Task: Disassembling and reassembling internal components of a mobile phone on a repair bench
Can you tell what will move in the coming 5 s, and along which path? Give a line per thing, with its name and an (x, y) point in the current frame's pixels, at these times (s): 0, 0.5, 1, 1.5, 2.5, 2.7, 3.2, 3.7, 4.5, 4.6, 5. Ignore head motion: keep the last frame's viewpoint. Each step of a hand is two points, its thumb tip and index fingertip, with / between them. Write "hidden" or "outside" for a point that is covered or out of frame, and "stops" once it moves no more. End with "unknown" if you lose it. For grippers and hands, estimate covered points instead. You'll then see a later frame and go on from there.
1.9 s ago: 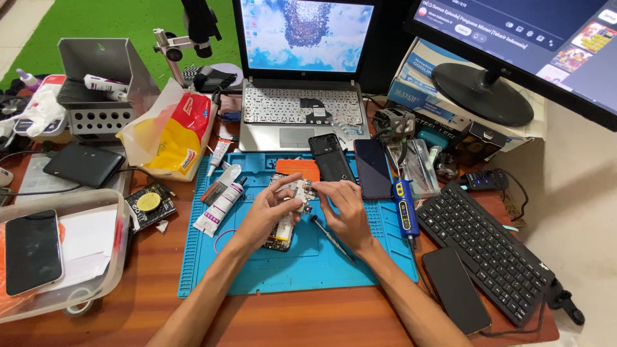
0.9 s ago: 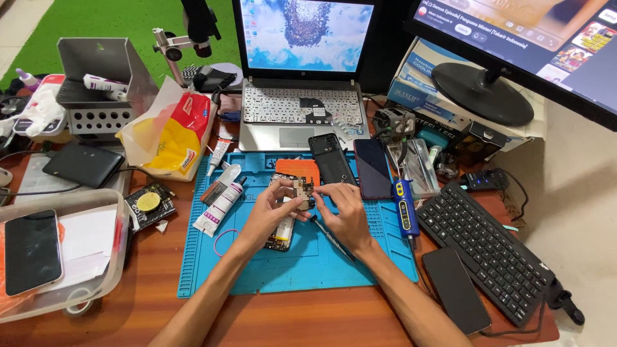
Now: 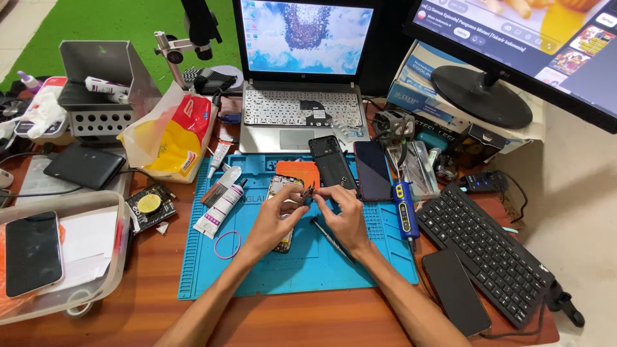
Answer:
left hand: (305, 207)/(307, 191) (308, 207)/(310, 194) (294, 200)/(296, 191) (300, 201)/(299, 188) (303, 202)/(303, 189) (303, 201)/(303, 189) (302, 201)/(301, 189) (302, 201)/(302, 190) (298, 201)/(298, 189) (294, 199)/(295, 187) (286, 193)/(285, 183)
right hand: (316, 196)/(313, 194) (318, 198)/(316, 195) (335, 189)/(332, 189) (347, 178)/(342, 175) (314, 196)/(314, 192) (313, 197)/(311, 192) (313, 198)/(311, 192) (312, 201)/(312, 197) (329, 190)/(327, 189) (337, 187)/(334, 186) (334, 176)/(333, 173)

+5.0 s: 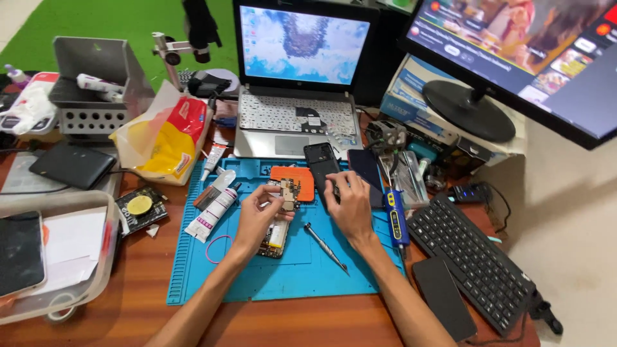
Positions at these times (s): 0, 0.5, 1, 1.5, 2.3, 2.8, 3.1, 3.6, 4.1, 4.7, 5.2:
right hand: (329, 182)/(328, 180) (296, 158)/(304, 138) (290, 159)/(301, 144) (285, 157)/(293, 149) (286, 154)/(300, 148) (275, 164)/(286, 156) (276, 165)/(285, 157) (280, 164)/(287, 159) (295, 163)/(286, 157) (287, 154)/(287, 147) (283, 154)/(292, 145)

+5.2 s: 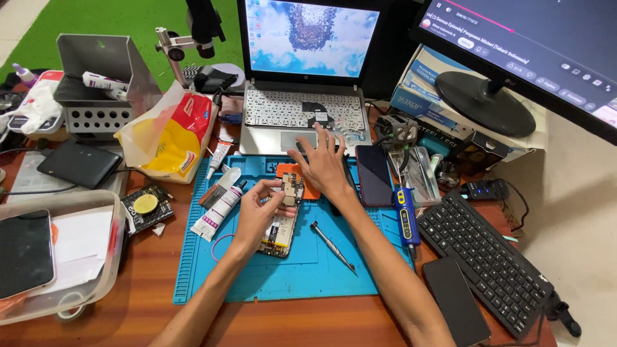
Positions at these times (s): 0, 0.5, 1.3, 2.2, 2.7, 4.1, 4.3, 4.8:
phone motherboard: (292, 190) (293, 190) (292, 190) (293, 189) (292, 189) (298, 197) stops
left hand: (283, 194)/(284, 183) (284, 195)/(285, 183) (284, 194)/(285, 183) (283, 194)/(283, 182) (283, 193)/(284, 182) (301, 202)/(304, 193) stops
right hand: (289, 151)/(299, 141) (288, 152)/(298, 143) (284, 154)/(288, 152) (295, 148)/(305, 144) (295, 144)/(305, 136) (315, 198)/(312, 194) stops

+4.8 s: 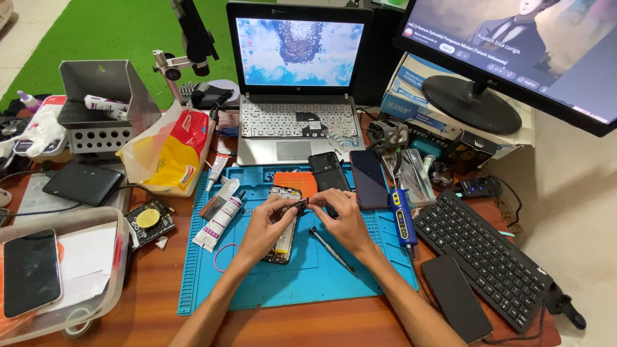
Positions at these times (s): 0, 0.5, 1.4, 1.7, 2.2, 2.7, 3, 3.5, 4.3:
phone motherboard: (295, 206) (294, 207) (297, 209) (293, 205) (286, 198) (288, 198) stops
left hand: (295, 209)/(303, 201) (295, 209)/(303, 202) (296, 210)/(305, 202) (293, 205)/(300, 199) (286, 201)/(291, 194) (287, 201)/(292, 194) (286, 202)/(291, 195) (288, 203)/(290, 195) (293, 206)/(286, 198)
right hand: (311, 204)/(308, 203) (310, 204)/(308, 203) (313, 210)/(313, 209) (314, 211)/(318, 212) (325, 197)/(322, 191) (314, 201)/(315, 198) (320, 196)/(320, 195) (335, 185)/(334, 184) (297, 216)/(302, 196)

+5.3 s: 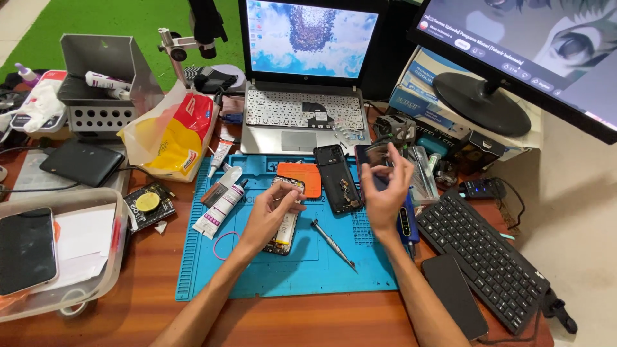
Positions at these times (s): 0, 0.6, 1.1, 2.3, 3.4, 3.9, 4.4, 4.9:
phone motherboard: (380, 156) (342, 175) stops
left hand: (296, 193)/(303, 192) (295, 193)/(302, 193) (294, 192)/(302, 194) (273, 185)/(273, 189) (291, 199)/(288, 182) (300, 173)/(305, 172) (302, 178)/(305, 175) (289, 182)/(295, 177)
right hand: (365, 166)/(390, 146) (356, 171)/(345, 169) (355, 176)/(339, 167) (316, 199)/(312, 195) (307, 202)/(304, 201) (314, 201)/(308, 201) stops

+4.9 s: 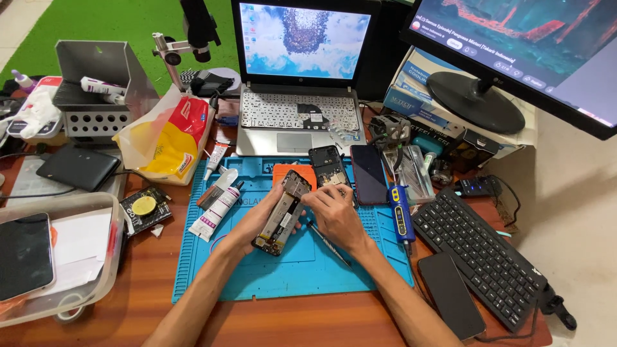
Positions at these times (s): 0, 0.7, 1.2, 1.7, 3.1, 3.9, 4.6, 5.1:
phone frame with screen: (282, 212) (273, 205) (268, 197) (266, 198) (267, 199) (281, 201) (277, 206) (274, 207)
white and yellow phone battery: (287, 220) (294, 214) (292, 199) (359, 166) (331, 183) stops
left hand: (283, 184)/(290, 179) (287, 206)/(268, 174) (284, 199)/(259, 168) (275, 192)/(270, 175) (253, 174)/(284, 178) (282, 191)/(265, 160) (277, 197)/(265, 170) (234, 175)/(234, 167)
right hand: (312, 201)/(303, 203) (315, 192)/(312, 190) (301, 204)/(308, 173) (349, 170)/(355, 162) (321, 187)/(340, 168) (298, 209)/(295, 203) stops

